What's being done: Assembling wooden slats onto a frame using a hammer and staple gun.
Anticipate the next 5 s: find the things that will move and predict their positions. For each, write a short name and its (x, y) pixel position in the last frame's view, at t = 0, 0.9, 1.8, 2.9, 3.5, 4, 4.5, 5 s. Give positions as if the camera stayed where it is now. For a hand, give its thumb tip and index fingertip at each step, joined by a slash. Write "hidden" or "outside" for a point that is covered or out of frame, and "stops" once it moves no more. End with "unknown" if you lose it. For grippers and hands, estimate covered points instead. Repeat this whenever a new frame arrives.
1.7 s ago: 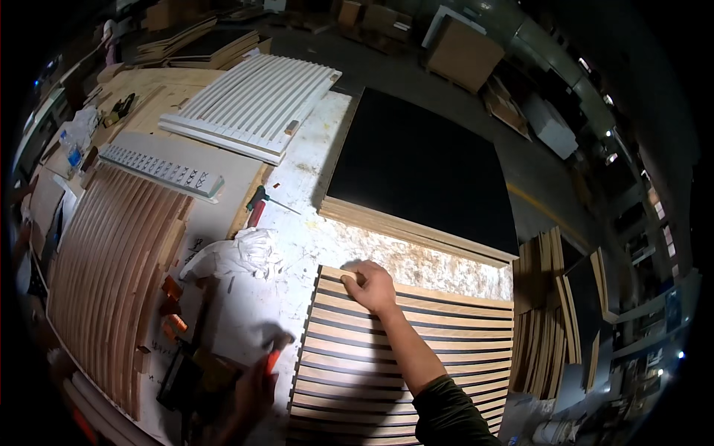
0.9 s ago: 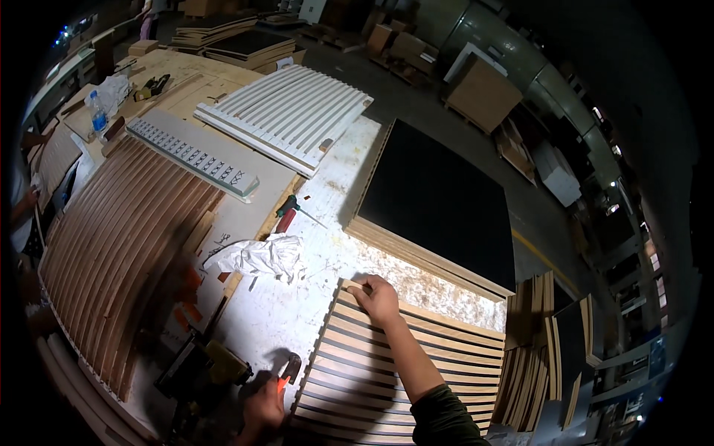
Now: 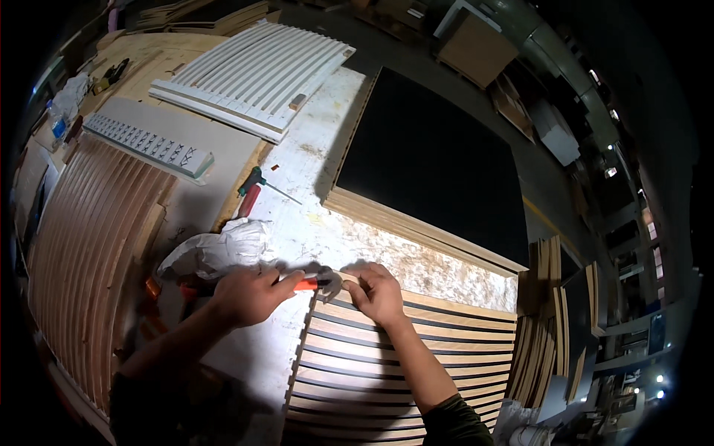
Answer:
claw hammer with orange and black handle: (284, 287) (295, 286) (271, 293) (284, 280) (282, 275) (290, 283) (250, 283) (208, 287)
left hand: (286, 289)/(297, 274) (289, 286)/(299, 271) (273, 291)/(286, 286) (282, 287)/(293, 273) (274, 282)/(287, 274) (277, 288)/(300, 278) (248, 291)/(266, 276) (222, 288)/(223, 277)

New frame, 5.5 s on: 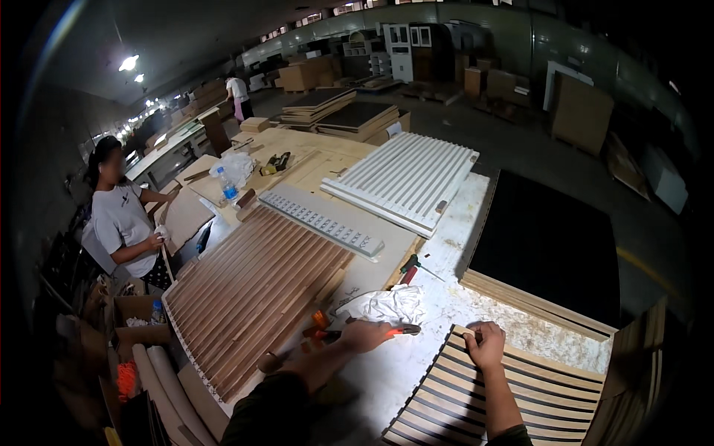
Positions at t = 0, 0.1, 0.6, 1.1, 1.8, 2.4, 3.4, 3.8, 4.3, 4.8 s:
claw hammer with orange and black handle: (383, 333) (385, 331) (382, 384) (371, 427) outside (337, 439) outside outside outside outside
light wood slatted panel with black backing: (502, 404) (502, 404) (492, 424) (491, 433) (504, 431) (518, 439) outside outside stops
left hand: (388, 340)/(379, 334) (391, 334)/(388, 324) (387, 392)/(383, 388) (378, 438)/(378, 432) outside (339, 443)/(337, 437) outside outside outside outside
right hand: (468, 337)/(475, 331) (468, 351)/(477, 342) outside outside outside (406, 419)/(435, 404) outside outside outside outside

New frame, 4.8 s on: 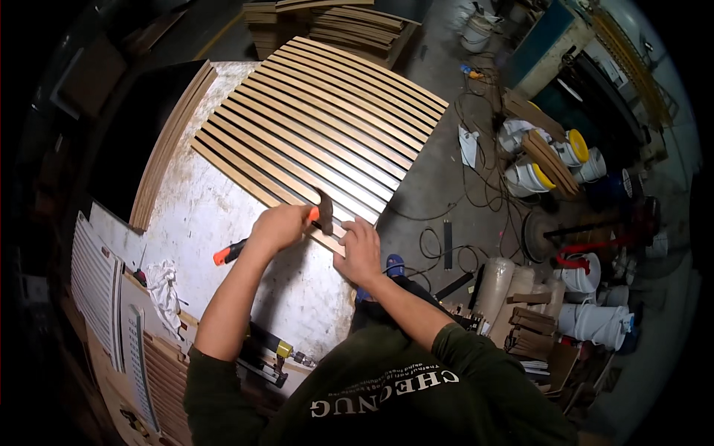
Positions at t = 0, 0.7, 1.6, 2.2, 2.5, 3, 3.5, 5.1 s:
claw hammer with orange and black handle: (288, 226) (287, 231) (300, 265) (313, 271) (311, 277) (252, 270) (244, 296) (244, 296)
light wood slatted panel with black backing: (324, 134) (324, 134) (324, 134) (324, 134) (324, 134) (324, 134) (318, 139) (313, 156)
yellow and black pneumatic staple gun: (264, 351) (264, 351) (264, 351) (264, 351) (264, 351) (264, 351) (264, 351) (237, 348)
left hand: (305, 223)/(305, 221) (304, 229)/(307, 223) (310, 262)/(308, 236) (318, 268)/(329, 242) (319, 275)/(329, 249) (259, 269)/(237, 255) (350, 275)/(334, 269) (263, 360)/(232, 364)
right hand: (340, 253)/(343, 243) (336, 256)/(340, 244) (361, 253)/(362, 256) (357, 252)/(358, 258) (357, 253)/(360, 260) (369, 251)/(373, 256) (431, 115)/(440, 101) (363, 236)/(342, 198)

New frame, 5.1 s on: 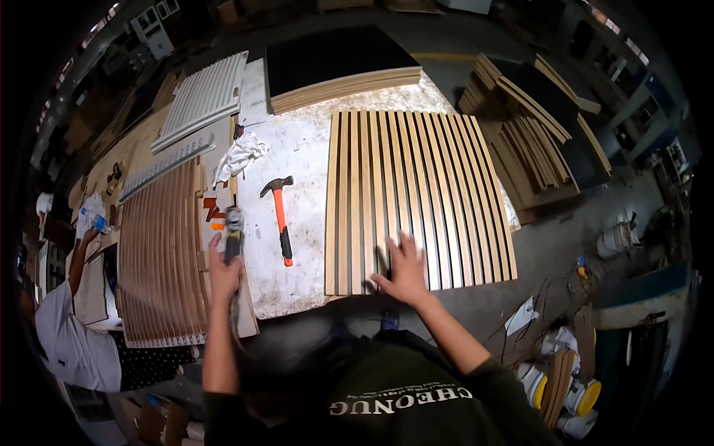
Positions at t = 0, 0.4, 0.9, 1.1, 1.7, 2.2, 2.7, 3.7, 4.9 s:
yellow and black pneumatic staple gun: (233, 234) (281, 308) (298, 297) (300, 296) (299, 295) (240, 261) (239, 267) stops
left hand: (236, 259)/(218, 236) (283, 320)/(283, 314) (301, 309)/(293, 309) (302, 308)/(294, 307) (298, 306)/(290, 298) (257, 278)/(243, 253) (329, 297)/(320, 290) (339, 287)/(332, 283) (296, 182)/(286, 174)
right hand: (383, 276)/(399, 240) (328, 274)/(337, 231) (324, 274)/(334, 232) (324, 274)/(334, 233) (324, 274)/(333, 233) (328, 273)/(339, 231) (343, 266)/(355, 222) (374, 256)/(384, 222) (412, 317)/(439, 303)

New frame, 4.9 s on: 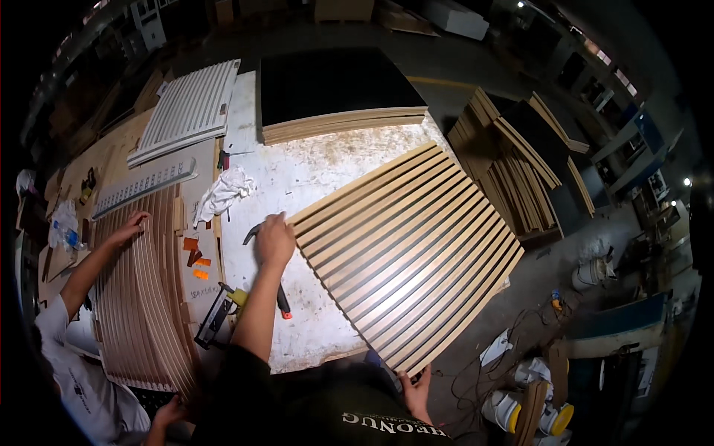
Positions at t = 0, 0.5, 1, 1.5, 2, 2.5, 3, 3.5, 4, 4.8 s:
claw hammer with orange and black handle: (278, 284) (263, 257) (253, 324) (296, 376) (301, 375) (301, 370) (296, 378) (296, 359) (285, 346) (285, 304)
light wood slatted panel with black backing: (407, 254) (399, 250) (389, 250) stops
left hand: (292, 231)/(281, 221) (269, 265)/(264, 245) (263, 331)/(266, 330) (304, 381)/(294, 381) (309, 376)/(299, 368) (307, 375)/(300, 364) (304, 381)/(297, 374) (300, 363)/(292, 356) (289, 348)/(281, 336) (285, 310)/(281, 303)
right hand: (403, 372)/(429, 357) (365, 371)/(380, 353) (321, 347)/(326, 303) (325, 364)/(320, 314) (324, 361)/(323, 312) unknown

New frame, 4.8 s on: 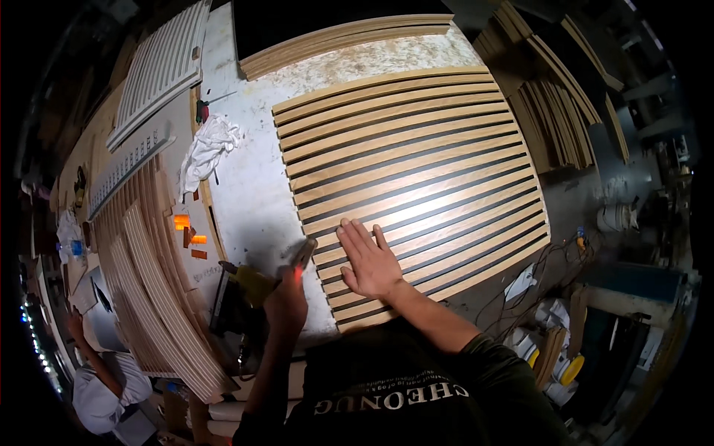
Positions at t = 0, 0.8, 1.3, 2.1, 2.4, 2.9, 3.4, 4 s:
claw hammer with orange and black handle: (296, 279) (286, 264) (289, 243) (258, 209) (263, 204) (248, 181) (240, 159) (245, 142)
left hand: (298, 282)/(292, 273) (295, 267)/(284, 250) (296, 246)/(286, 234) (265, 211)/(262, 198) (266, 209)/(264, 198) (251, 179)/(249, 168) (251, 155)/(244, 149) (252, 143)/(249, 142)

